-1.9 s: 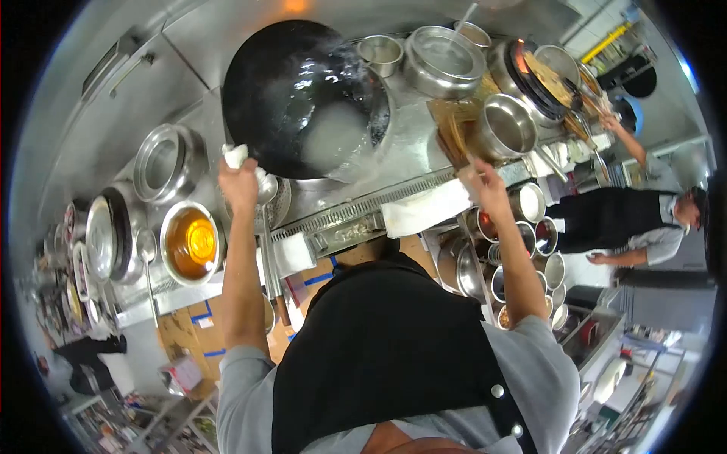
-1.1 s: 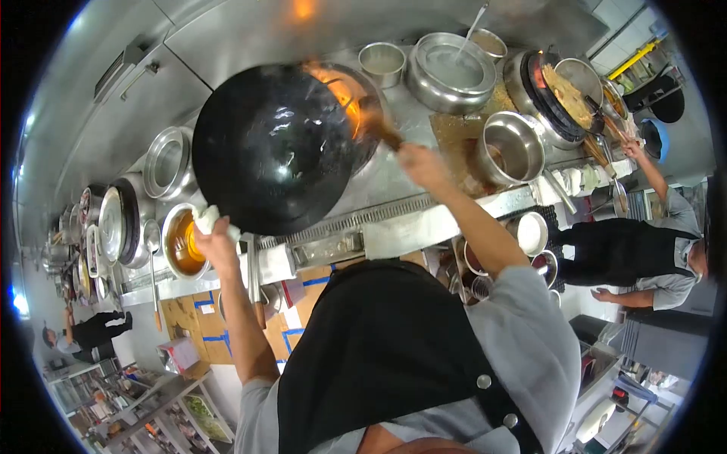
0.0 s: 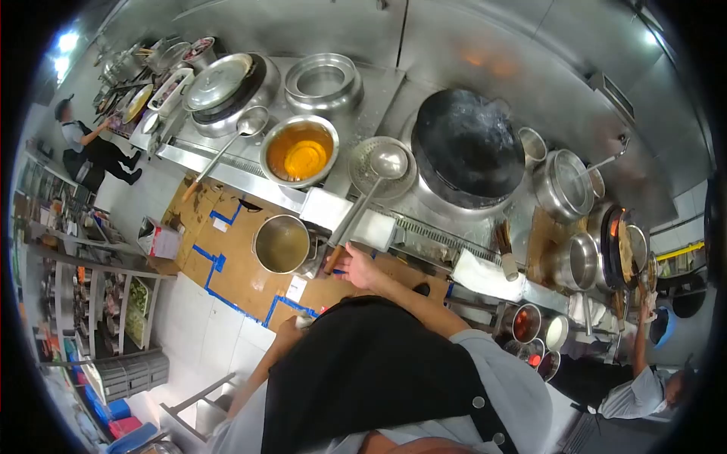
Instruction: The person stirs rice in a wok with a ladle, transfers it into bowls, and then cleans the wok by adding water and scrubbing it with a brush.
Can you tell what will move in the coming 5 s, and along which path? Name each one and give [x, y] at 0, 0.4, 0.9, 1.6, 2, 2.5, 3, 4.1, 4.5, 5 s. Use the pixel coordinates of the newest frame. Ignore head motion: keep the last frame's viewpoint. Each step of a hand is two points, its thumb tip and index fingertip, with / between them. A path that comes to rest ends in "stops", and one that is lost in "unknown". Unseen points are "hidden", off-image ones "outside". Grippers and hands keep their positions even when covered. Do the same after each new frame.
steel ladle with wooden grip: [366, 201] [388, 139] outside [315, 89] [333, 81] [379, 81] [321, 88] [329, 83] [362, 77] [484, 102]
small white cloth: [302, 322] [284, 311] [288, 319] [265, 321] [279, 341] [267, 309] [280, 324] [286, 317] [288, 340] [285, 296]
left hand: [308, 330]/[302, 317] [296, 318]/[287, 313] [299, 323]/[292, 320] [273, 321]/[268, 324] [286, 344]/[285, 346] [275, 307]/[274, 309] [287, 321]/[286, 323] [298, 315]/[294, 321] [302, 331]/[299, 335] [293, 296]/[288, 293]
right hand: [346, 244]/[335, 251] [409, 204]/[412, 196] [365, 12]/[365, 5] [313, 91]/[317, 93] [341, 94]/[334, 96] [387, 114]/[390, 105] [322, 86]/[326, 90] [327, 92]/[329, 94] [371, 85]/[369, 90] [480, 142]/[485, 130]

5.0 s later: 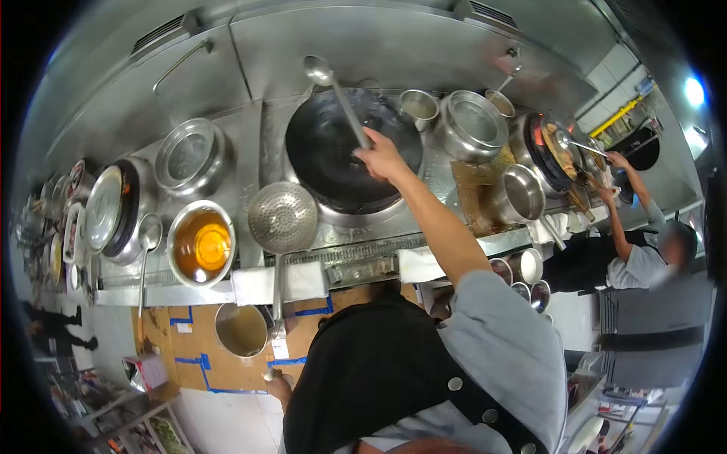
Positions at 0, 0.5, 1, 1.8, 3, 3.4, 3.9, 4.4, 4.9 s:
steel ladle with wooden grip: [344, 104] [490, 135] [490, 134] [489, 166] [456, 181] [491, 130] [485, 128] [451, 168] [462, 203]
small white cloth: [271, 376] [333, 239] [348, 210] [345, 211] [342, 228] [333, 337] [326, 344] [307, 325] [243, 377]
left hand: [278, 372]/[272, 371] [316, 224]/[333, 229] [355, 200]/[352, 201] [349, 202]/[346, 201] [342, 216]/[343, 216] [344, 339]/[335, 332] [336, 344]/[329, 343] [314, 335]/[308, 325] [251, 368]/[244, 373]
right hand: [357, 152]/[358, 135] [487, 141]/[486, 141] [485, 138]/[486, 140] [495, 211]/[493, 197] [477, 222]/[473, 218] [483, 163]/[485, 156] [491, 154]/[491, 159] [472, 194]/[472, 202] [471, 244]/[477, 230]

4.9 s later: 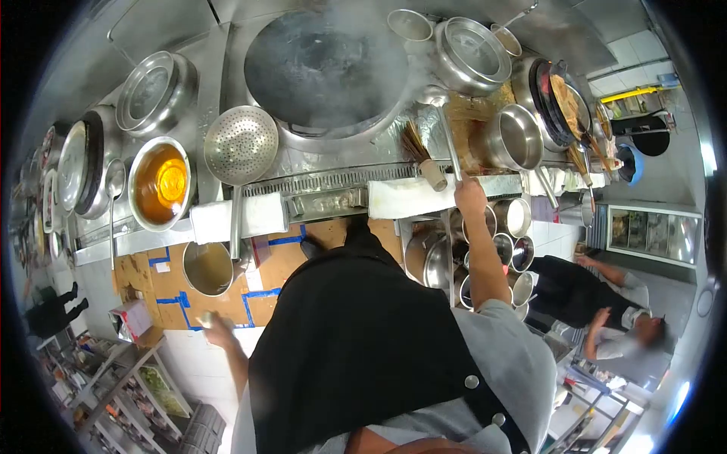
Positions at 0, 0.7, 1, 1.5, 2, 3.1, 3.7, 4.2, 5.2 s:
large black wok: [325, 70] [325, 70] [320, 69] [314, 62] [312, 63] [316, 64] [316, 63] [319, 64] [325, 70]
bamboo wok brush: [424, 157] [440, 93] [285, 57] [297, 77] [310, 83] [385, 47] [272, 68] [318, 80] [400, 50]
small white cloth: [208, 321] [294, 150] [293, 129] [279, 123] [287, 127] [293, 129] [286, 128] [289, 131] [303, 138]
left hand: [215, 311]/[209, 316] [271, 134]/[299, 140] [298, 124]/[285, 128] [284, 120]/[271, 125] [291, 120]/[277, 129] [297, 125]/[284, 130] [294, 122]/[288, 122] [296, 125]/[289, 122] [307, 127]/[310, 127]
right hand: [455, 184]/[463, 169] [446, 121]/[443, 100] [284, 69]/[292, 68] [289, 83]/[293, 77] [309, 95]/[314, 90] [389, 58]/[393, 58] [273, 81]/[277, 75] [332, 89]/[334, 89] [409, 84]/[418, 69]

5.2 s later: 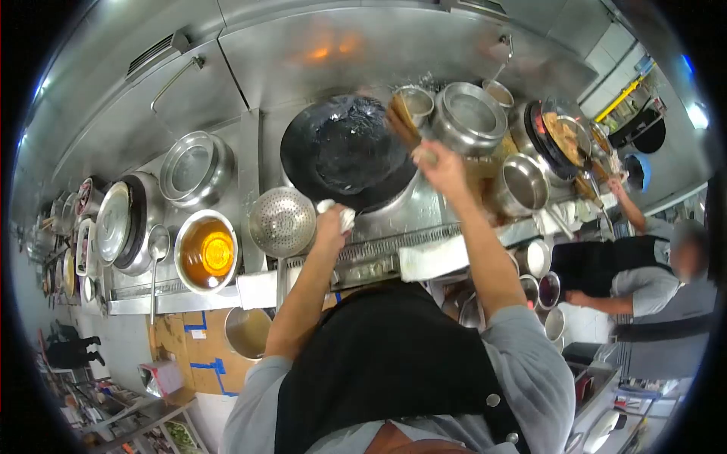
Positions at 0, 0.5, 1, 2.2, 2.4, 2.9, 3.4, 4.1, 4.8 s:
large black wok: [349, 153] [339, 147] [353, 137] [337, 142] [337, 142] [336, 143] [337, 142] [347, 138] [358, 136]
bamboo wok brush: [408, 129] [488, 254] [478, 188] [351, 183] [383, 80] [376, 82] [365, 94] [319, 177] [417, 71]
small white cloth: [338, 213] [273, 187] [272, 175] [331, 211] [336, 207] [340, 210] [340, 209] [344, 211] [351, 209]
left hand: [341, 204]/[343, 204] [281, 189]/[280, 186] [281, 179]/[275, 170] [317, 196]/[334, 203] [341, 198]/[341, 201] [343, 204]/[342, 204] [346, 205]/[345, 205] [348, 205]/[350, 205] [353, 198]/[356, 202]
right hand: [419, 158]/[424, 144] [488, 269]/[490, 257] [480, 209]/[486, 194] [371, 184]/[362, 178] [383, 97]/[380, 98] [364, 105]/[363, 103] [364, 106]/[363, 106] [334, 184]/[330, 174] [428, 84]/[430, 81]

